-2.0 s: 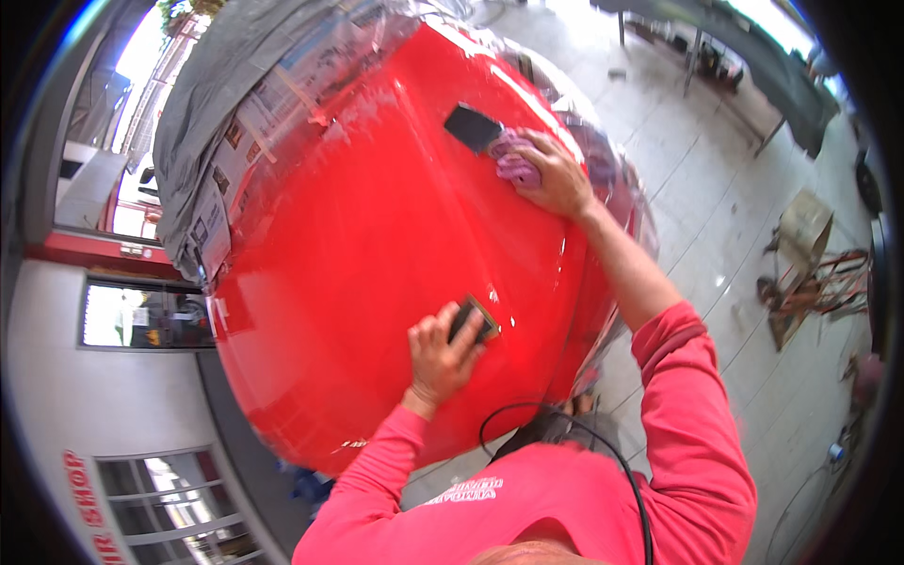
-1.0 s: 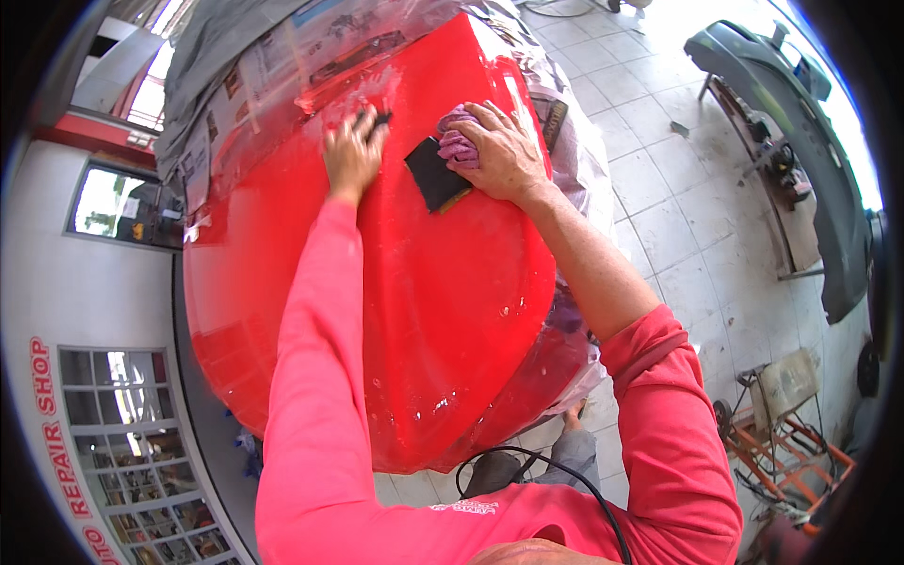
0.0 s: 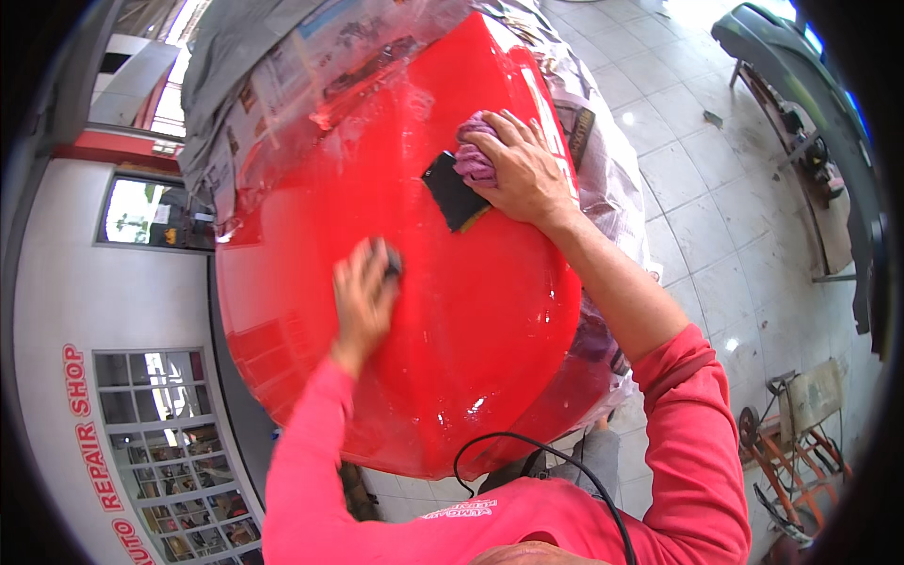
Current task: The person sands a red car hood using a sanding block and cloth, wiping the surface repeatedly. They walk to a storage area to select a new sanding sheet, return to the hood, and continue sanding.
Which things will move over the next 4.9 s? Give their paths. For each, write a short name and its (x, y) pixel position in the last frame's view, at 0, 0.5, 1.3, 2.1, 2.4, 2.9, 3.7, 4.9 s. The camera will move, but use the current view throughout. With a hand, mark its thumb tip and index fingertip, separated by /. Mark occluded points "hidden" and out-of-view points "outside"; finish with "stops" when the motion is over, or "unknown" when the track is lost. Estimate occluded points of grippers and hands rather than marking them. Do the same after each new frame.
black sanding block: (387, 263) (393, 216) (342, 144) (350, 189) (375, 295) (401, 363) (404, 370) (318, 467)
purple cloth: (477, 151) (483, 145) (463, 157) (488, 143) (487, 145) (481, 146) hidden (473, 371)
black and yellow sandpaper sheet: (456, 191) (456, 191) (456, 191) (456, 191) (456, 191) (456, 191) (456, 191) (374, 316)
left hand: (391, 279)/(388, 251) (400, 220)/(396, 189) (350, 147)/(343, 127) (358, 203)/(348, 180) (379, 313)/(378, 290) (406, 380)/(403, 359) (410, 382)/(406, 362) (294, 476)/(303, 442)
right hand: (471, 177)/(468, 135) (477, 175)/(472, 132) (461, 184)/(454, 141) (488, 167)/(482, 123) (486, 168)/(481, 124) (481, 171)/(474, 129) (472, 170)/(473, 125) (383, 276)/(388, 267)

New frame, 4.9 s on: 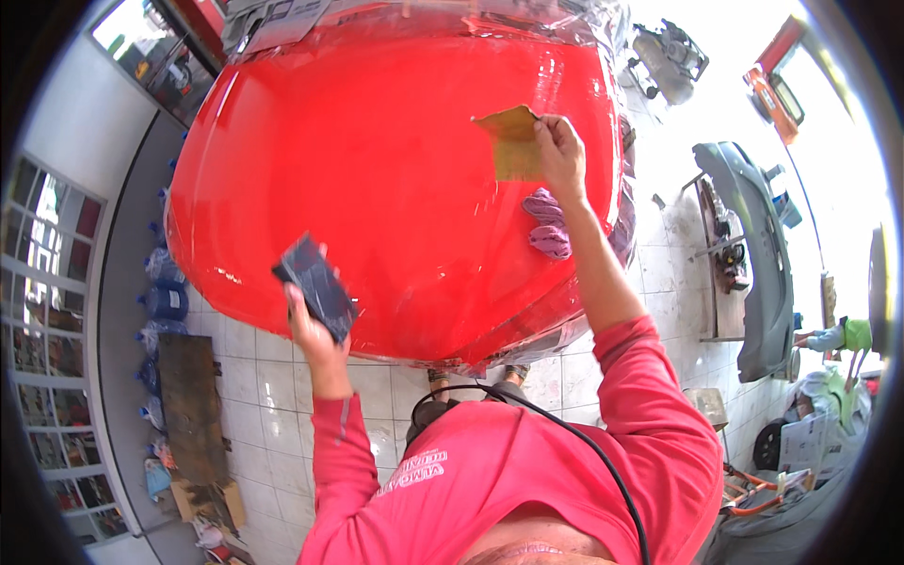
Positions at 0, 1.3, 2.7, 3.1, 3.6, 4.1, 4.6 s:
black sanding block: (316, 287) (386, 280) (401, 125) (376, 214) (379, 200) (436, 109) (468, 44)
purple cloth: (548, 223) (552, 219) (549, 172) (570, 180) (587, 154) (585, 151) (575, 146)
black and yellow sandpaper sheet: (514, 143) (397, 262) (412, 124) (389, 214) (393, 197) (446, 107) hidden
left hand: (281, 287)/(302, 253) (407, 293)/(386, 266) (393, 147)/(408, 125) (371, 232)/(384, 199) (377, 224)/(385, 189) (425, 124)/(439, 103) (463, 56)/(462, 41)
right hand: (537, 123)/(535, 123) (521, 255)/(550, 194) (539, 180)/(560, 152) (558, 192)/(576, 161) (577, 166)/(598, 141) (576, 164)/(595, 139) (565, 158)/(585, 131)

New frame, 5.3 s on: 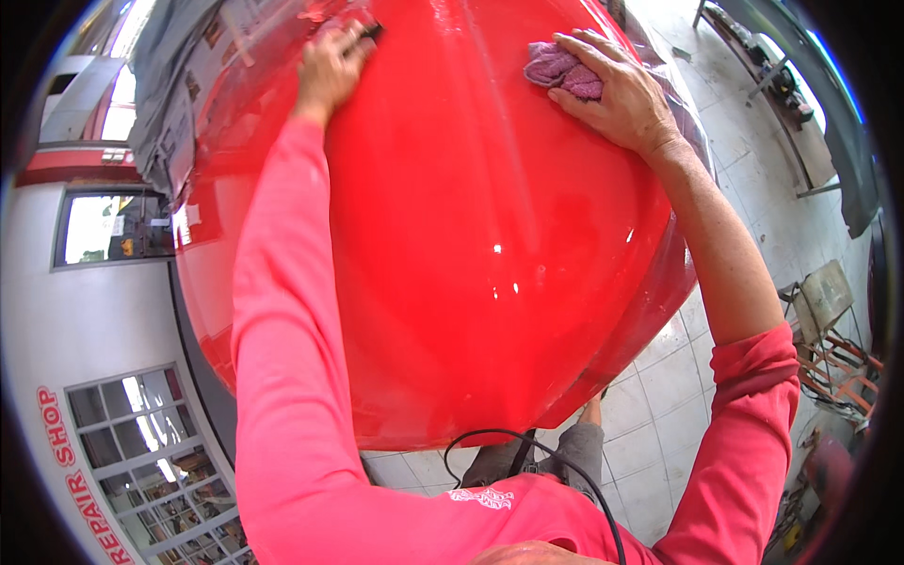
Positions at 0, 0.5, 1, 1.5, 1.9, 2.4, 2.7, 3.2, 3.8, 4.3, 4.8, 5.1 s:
black sanding block: (367, 34) (308, 67) (332, 281) (324, 309) (255, 178) (249, 127) (286, 263) (249, 151) (234, 146) (240, 148) (285, 303) (252, 140)
purple cloth: (561, 69) (556, 67) (583, 68) (601, 68) (577, 53) (546, 162) (589, 166) (585, 147) (591, 143) (584, 152) (595, 162) (592, 146)
black and yellow sandpaper sheet: hidden hidden (342, 277) (334, 305) (319, 289) (302, 270) (293, 259) hidden hidden hidden (293, 301) (272, 262)
left hand: (367, 57)/(362, 38) (312, 81)/(308, 63) (338, 304)/(327, 271) (338, 331)/(321, 299) (264, 192)/(251, 175) (253, 135)/(248, 117) (294, 283)/(284, 257) (252, 162)/(244, 143) (240, 164)/(233, 150) (241, 158)/(236, 137) (281, 307)/(283, 293) (252, 150)/(247, 133)
right hand: (557, 90)/(563, 35) (557, 88)/(558, 33) (579, 86)/(579, 32) (597, 83)/(594, 35) (577, 66)/(571, 22) (542, 183)/(555, 127) (582, 183)/(598, 131) (579, 163)/(590, 113) (587, 158)/(595, 110) (579, 170)/(588, 119) (589, 177)/(603, 129) (589, 160)/(597, 113)

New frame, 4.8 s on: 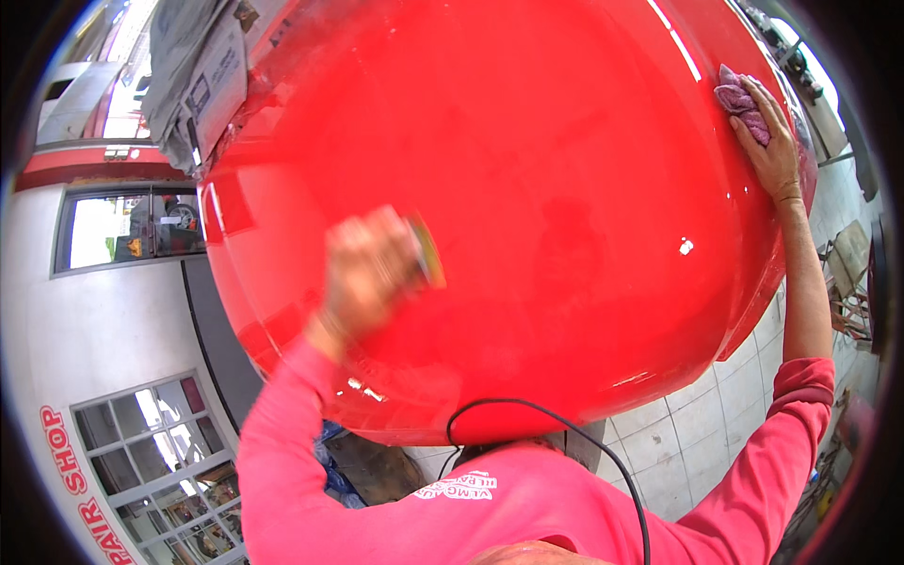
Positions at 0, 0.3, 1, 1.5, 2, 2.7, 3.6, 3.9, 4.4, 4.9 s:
black sanding block: (415, 254) (341, 65) (319, 125) (271, 111) (314, 382) (387, 413) (675, 333) (448, 427) (429, 432) (453, 410)
purple cloth: (740, 103) (737, 90) (747, 95) (739, 84) (743, 82) (730, 76) (628, 116) (611, 111) (616, 112) (624, 118)
black and yellow sandpaper sheet: (428, 251) (389, 202) (322, 116) (303, 253) (305, 368) (375, 404) (680, 315) hidden hidden hidden
left hand: (403, 263)/(419, 238) (341, 78)/(333, 59) (326, 142)/(314, 117) (270, 117)/(260, 104) (327, 381)/(305, 371) (400, 404)/(372, 406) (692, 325)/(665, 333) (460, 417)/(441, 431) (441, 423)/(427, 434) (459, 403)/(440, 415)
right hand: (737, 115)/(744, 78) (735, 102)/(739, 65) (746, 105)/(750, 71) (737, 94)/(739, 60) (738, 101)/(736, 69) (724, 83)/(715, 69) (631, 144)/(608, 98) (618, 135)/(591, 93) (624, 137)/(601, 99) (632, 140)/(609, 104)

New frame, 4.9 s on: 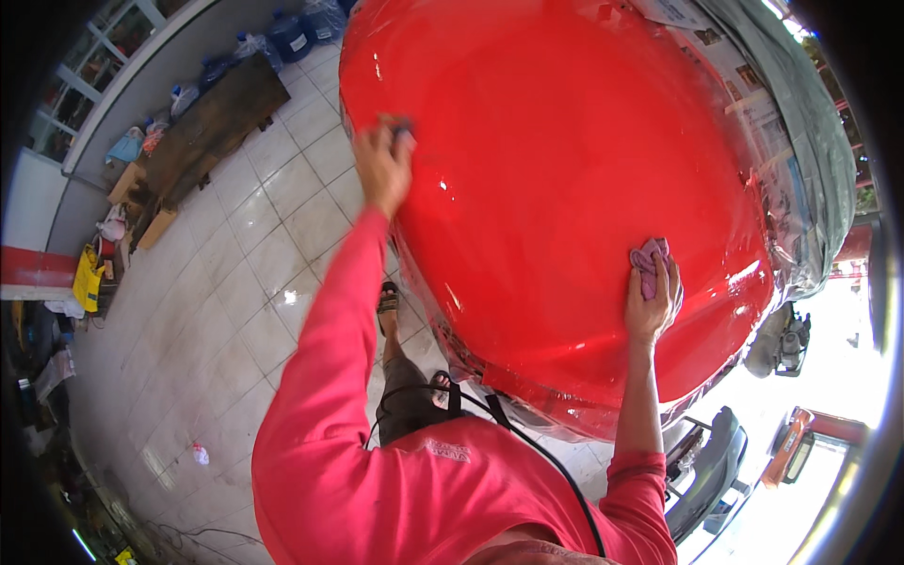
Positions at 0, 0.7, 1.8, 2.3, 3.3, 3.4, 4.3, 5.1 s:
black sanding block: (400, 136) (360, 51) (474, 285) (421, 147) (436, 226) (385, 120) (334, 73) (381, 85)
purple cloth: (650, 264) (653, 275) (649, 271) (649, 269) (654, 279) (656, 287) (655, 274) (656, 277)
black and yellow sandpaper sheet: hidden hidden (488, 282) (416, 130) (447, 220) (381, 107) hidden hidden
left hand: (411, 140)/(391, 124) (371, 58)/(360, 55) (473, 304)/(480, 269) (433, 154)/(428, 137) (441, 238)/(435, 205) (387, 129)/(382, 101) (344, 75)/(326, 71) (389, 96)/(369, 80)
right hand: (636, 270)/(658, 254) (639, 284)/(659, 264) (639, 281)/(659, 264) (637, 278)/(660, 260) (644, 287)/(663, 271) (648, 293)/(667, 278) (644, 281)/(663, 264) (647, 282)/(665, 265)

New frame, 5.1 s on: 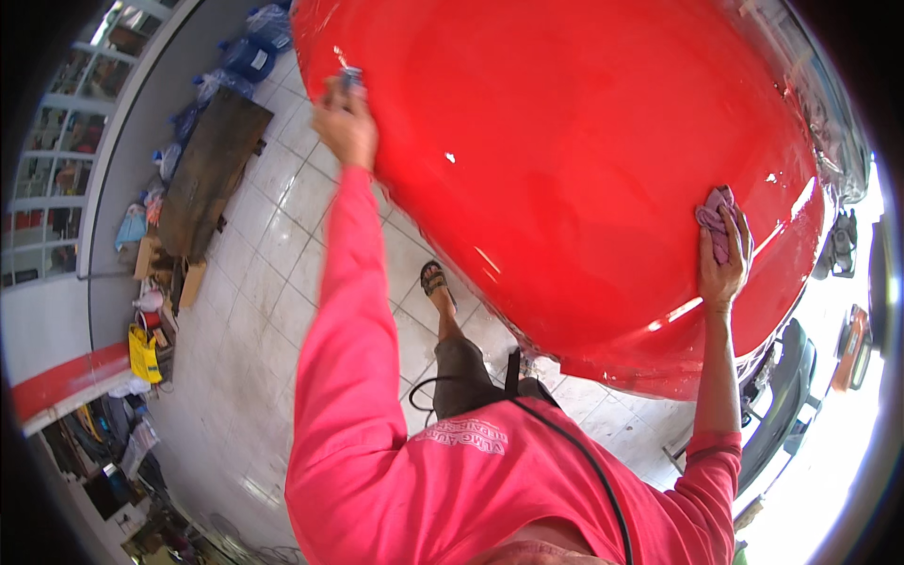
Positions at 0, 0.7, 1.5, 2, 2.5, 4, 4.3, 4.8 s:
black sanding block: (347, 81) (349, 59) (415, 122) (347, 57) (367, 41) (441, 30) (421, 31) (436, 20)
purple cloth: (718, 219) (719, 222) (666, 149) (600, 93) (702, 223) (679, 213) (646, 212) (677, 298)
black and yellow sandpaper sheet: hidden hidden (429, 113) (349, 43) (384, 37) (466, 32) (441, 33) (437, 44)
left hand: (361, 89)/(332, 81) (358, 64)/(340, 58) (430, 131)/(411, 94) (364, 63)/(352, 37) (371, 63)/(379, 31) (424, 31)/(431, 6) (404, 42)/(407, 21) (425, 26)/(425, 3)
right hand: (709, 226)/(724, 204) (712, 229)/(726, 208) (634, 160)/(674, 137) (572, 105)/(611, 84) (683, 219)/(714, 218) (636, 189)/(677, 192) (610, 211)/(655, 214) (660, 276)/(692, 298)

